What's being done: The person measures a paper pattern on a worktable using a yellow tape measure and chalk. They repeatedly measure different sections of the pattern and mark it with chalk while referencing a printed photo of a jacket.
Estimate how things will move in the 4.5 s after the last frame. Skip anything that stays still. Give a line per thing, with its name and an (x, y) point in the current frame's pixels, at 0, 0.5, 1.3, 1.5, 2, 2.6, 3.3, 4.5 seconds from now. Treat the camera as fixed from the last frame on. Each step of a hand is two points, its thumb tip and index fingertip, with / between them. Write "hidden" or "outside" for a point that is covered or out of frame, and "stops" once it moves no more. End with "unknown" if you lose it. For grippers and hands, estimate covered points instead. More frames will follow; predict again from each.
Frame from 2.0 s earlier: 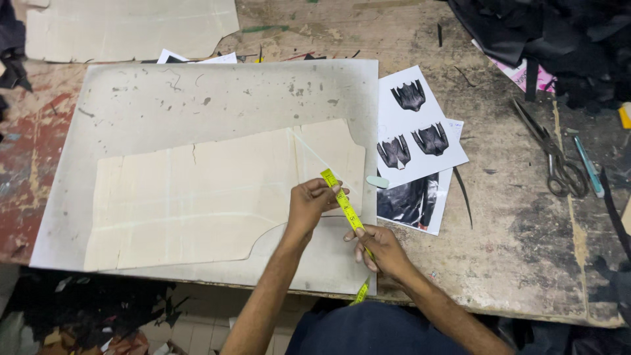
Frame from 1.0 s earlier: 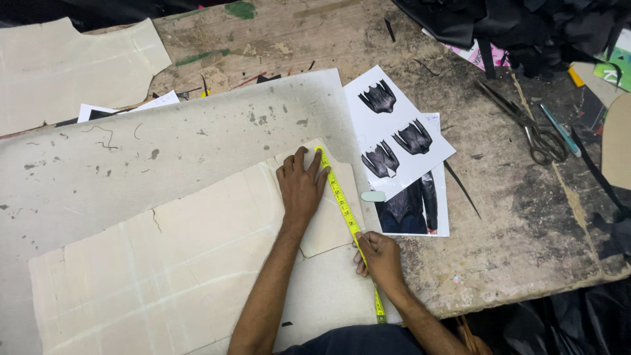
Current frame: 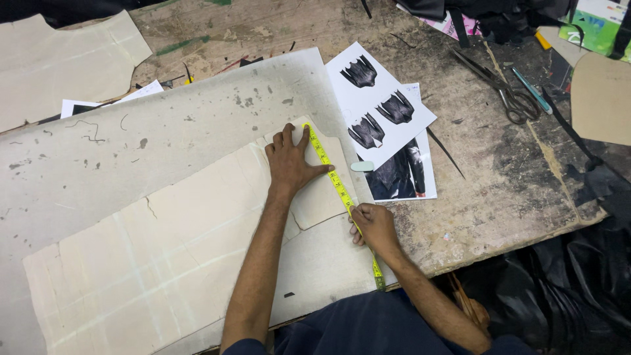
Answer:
yellow tape measure: (343, 193) (344, 195) (349, 205) stops
pale blue tailor's chalk: (362, 167) (362, 167) (357, 190) (353, 195) (351, 191) (352, 192) (352, 195) (381, 155)
left hand: (331, 173)/(304, 130) (331, 182)/(305, 131) (330, 185)/(304, 130) (330, 185)/(304, 130) (329, 185)/(303, 130) (330, 185)/(304, 129) (329, 184)/(325, 164) (330, 180)/(328, 165)
right hand: (351, 209)/(350, 223) (347, 213)/(359, 220) (367, 190)/(364, 182) (366, 193)/(359, 187) (362, 190)/(356, 184) (364, 190)/(357, 184) (361, 193)/(356, 187) (387, 159)/(382, 143)

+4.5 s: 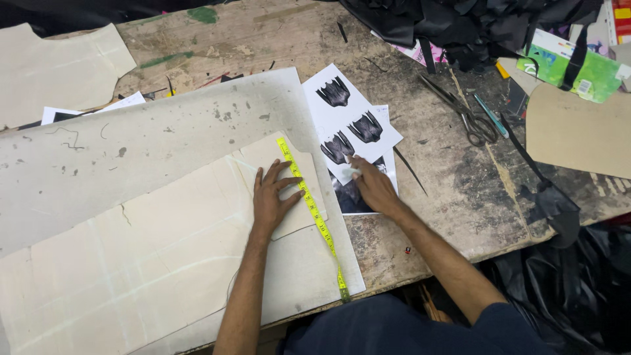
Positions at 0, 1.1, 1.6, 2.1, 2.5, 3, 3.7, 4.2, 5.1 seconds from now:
yellow tape measure: (317, 218) (312, 219) (310, 218) (311, 219) (309, 219) (308, 220) (306, 226) (306, 227) (324, 278)
pale blue tailor's chalk: (351, 173) (358, 174) (316, 258) (317, 262) (318, 262) (319, 258) (317, 224) (315, 224) (302, 228)
left hand: (301, 195)/(299, 181) (298, 200)/(297, 185) (300, 198)/(298, 184) (300, 194)/(297, 175) (311, 223)/(296, 173) (306, 235)/(296, 174) (306, 244)/(294, 179) (306, 244)/(294, 178) (329, 287)/(323, 284)
right hand: (356, 176)/(353, 161) (364, 178)/(362, 168) (325, 259)/(313, 238) (326, 263)/(314, 245) (327, 263)/(313, 247) (325, 258)/(316, 249) (328, 226)/(322, 217) (325, 228)/(319, 219) (313, 233)/(305, 222)

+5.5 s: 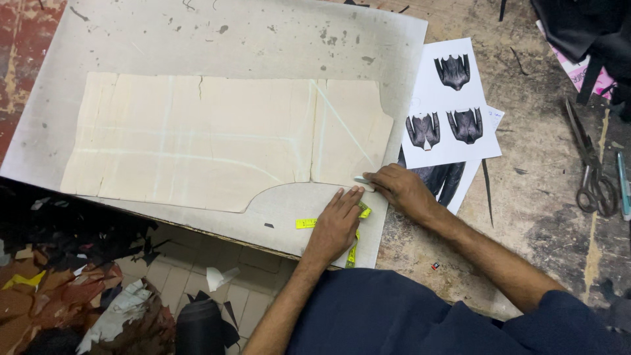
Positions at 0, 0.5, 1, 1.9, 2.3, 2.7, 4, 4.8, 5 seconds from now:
yellow tape measure: (361, 213) (359, 215) (357, 216) (358, 213) (311, 219) (318, 221) (306, 210) (289, 171) (292, 162)
pale blue tailor's chalk: (361, 180) (341, 178) (310, 176) (268, 181) (249, 200) (359, 211) (424, 220) stops
left hand: (355, 217)/(357, 211) (348, 220)/(356, 206) (348, 221)/(353, 212) (352, 218)/(356, 209) (356, 216)/(362, 201) (362, 215)/(365, 202) (274, 217)/(280, 219) (262, 118)/(271, 112) (272, 105)/(276, 107)
right hand: (371, 189)/(366, 175) (356, 188)/(345, 172) (323, 182)/(313, 170) (286, 177)/(266, 175) (261, 199)/(245, 197) (369, 217)/(365, 205) (325, 218)/(327, 222) (298, 184)/(292, 189) (301, 176)/(293, 185)

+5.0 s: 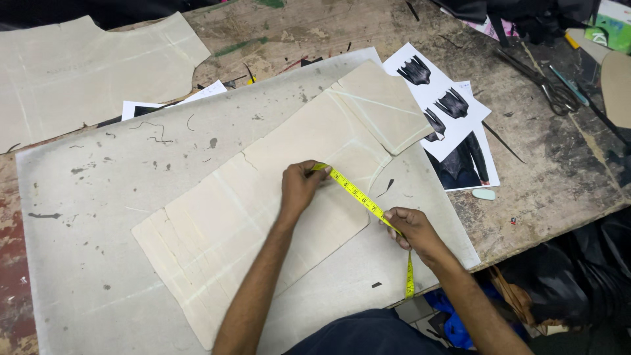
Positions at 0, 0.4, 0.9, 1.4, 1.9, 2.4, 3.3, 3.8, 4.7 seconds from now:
yellow tape measure: (373, 206) (344, 186) (340, 187) (343, 190) (342, 186) (343, 186) (336, 182) stops
left hand: (328, 168)/(328, 169) (290, 119)/(288, 116) (294, 130)/(288, 120) (296, 129)/(291, 121) (295, 130)/(283, 112) (305, 138)/(292, 126) (307, 136)/(286, 118) stops
right hand: (387, 214)/(383, 226) (374, 225)/(369, 227) (373, 234)/(372, 245) (375, 237)/(381, 249) (374, 236)/(383, 245) (376, 233)/(378, 246) (374, 234)/(374, 246) (371, 237)/(376, 247) (382, 238)/(354, 207)

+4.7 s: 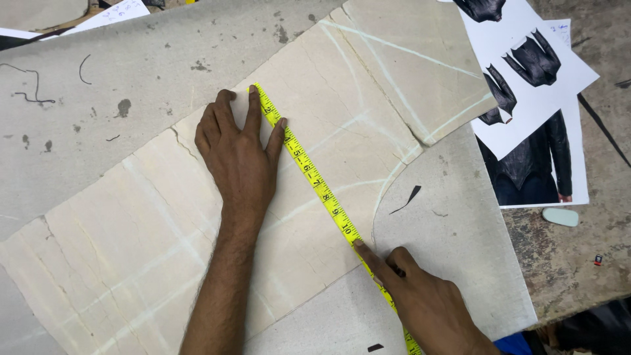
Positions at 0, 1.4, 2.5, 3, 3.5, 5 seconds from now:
yellow tape measure: (333, 207) (356, 245) (338, 217) (335, 212) (355, 221) (433, 263)
pale blue tailor's chalk: (560, 216) (560, 216) (368, 253) (359, 251) (387, 217) (308, 294)
left hand: (287, 122)/(252, 92) (369, 266)/(346, 236) (359, 250)/(332, 225) (359, 246)/(333, 220) (386, 261)/(370, 260) (411, 292)/(409, 288)
right hand: (397, 290)/(359, 237) (425, 277)/(417, 246) (379, 244)/(361, 240) (375, 238)/(357, 235) (397, 213)/(377, 194) (328, 275)/(306, 275)

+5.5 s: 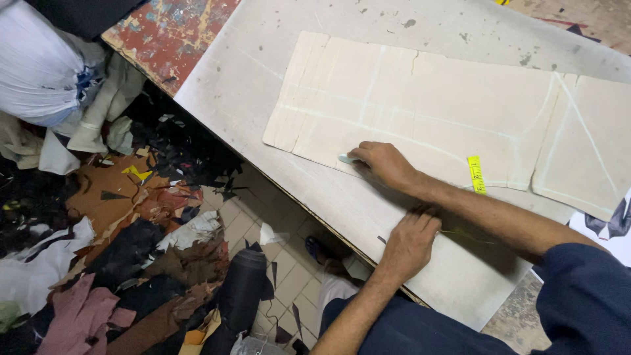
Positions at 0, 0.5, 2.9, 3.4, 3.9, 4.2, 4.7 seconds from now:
yellow tape measure: (476, 177) (477, 175) (205, 257) (173, 120) (260, 84) (361, 96) (455, 73)
pale blue tailor's chalk: (345, 159) (292, 143) hidden hidden hidden (523, 284) hidden
left hand: (436, 231)/(436, 227) (428, 242)/(431, 241) (155, 274)/(166, 269) (132, 126)/(144, 125) (203, 74)/(213, 74) (259, 58)/(261, 57) (336, 57)/(332, 59)
right hand: (356, 167)/(351, 157) (303, 147)/(298, 142) unknown

